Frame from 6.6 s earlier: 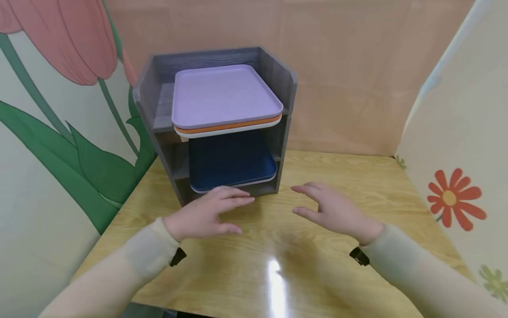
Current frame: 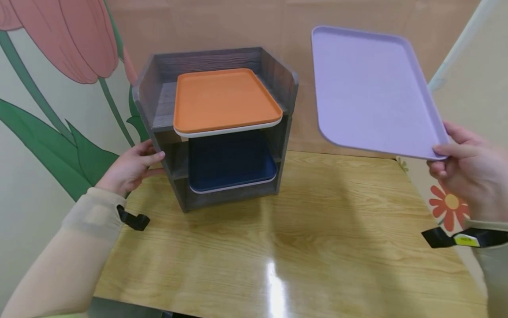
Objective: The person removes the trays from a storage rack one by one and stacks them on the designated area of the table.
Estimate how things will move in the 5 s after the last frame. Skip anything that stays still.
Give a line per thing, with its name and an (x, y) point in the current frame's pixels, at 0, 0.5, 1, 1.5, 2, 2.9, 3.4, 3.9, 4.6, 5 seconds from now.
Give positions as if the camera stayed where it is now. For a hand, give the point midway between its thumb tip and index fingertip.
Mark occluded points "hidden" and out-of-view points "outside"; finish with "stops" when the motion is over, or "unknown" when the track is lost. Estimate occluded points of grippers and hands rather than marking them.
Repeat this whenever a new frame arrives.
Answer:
purple tray: (375, 92) (374, 129) (359, 152) (341, 171) (330, 180) (323, 186) (322, 188) stops
right hand: (438, 132) (430, 160) (409, 178) (392, 194) (380, 202) (371, 205) (371, 210) (371, 213) stops

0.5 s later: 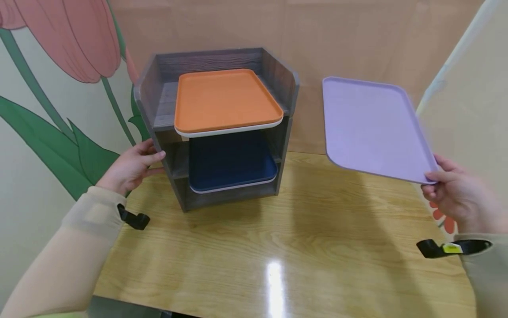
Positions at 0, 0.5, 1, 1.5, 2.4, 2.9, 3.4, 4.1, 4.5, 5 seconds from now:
purple tray: (375, 129) (360, 153) (341, 172) (331, 181) (324, 187) (323, 189) stops
right hand: (432, 162) (411, 179) (393, 196) (381, 204) (372, 207) (373, 212) (372, 215) (374, 219) (374, 216) (365, 194)

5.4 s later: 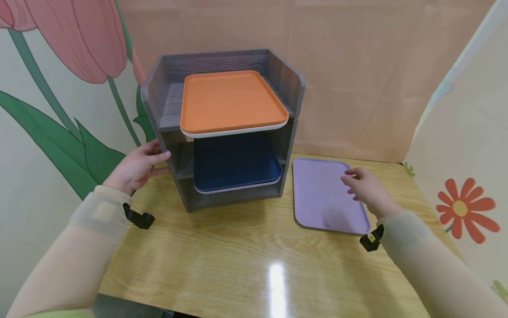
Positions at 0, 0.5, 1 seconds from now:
right hand: (351, 174) (327, 143) (303, 118)

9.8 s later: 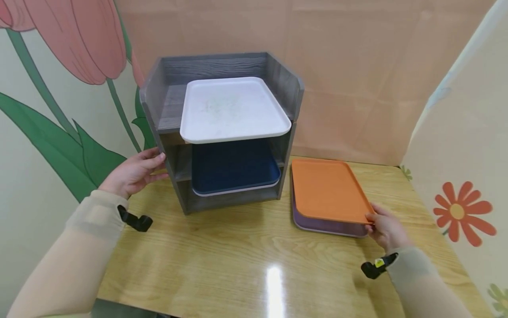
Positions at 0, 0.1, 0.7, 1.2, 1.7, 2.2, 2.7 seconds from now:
right hand: (376, 209) (376, 209) (375, 215) (376, 217) (377, 206) (320, 141) unknown

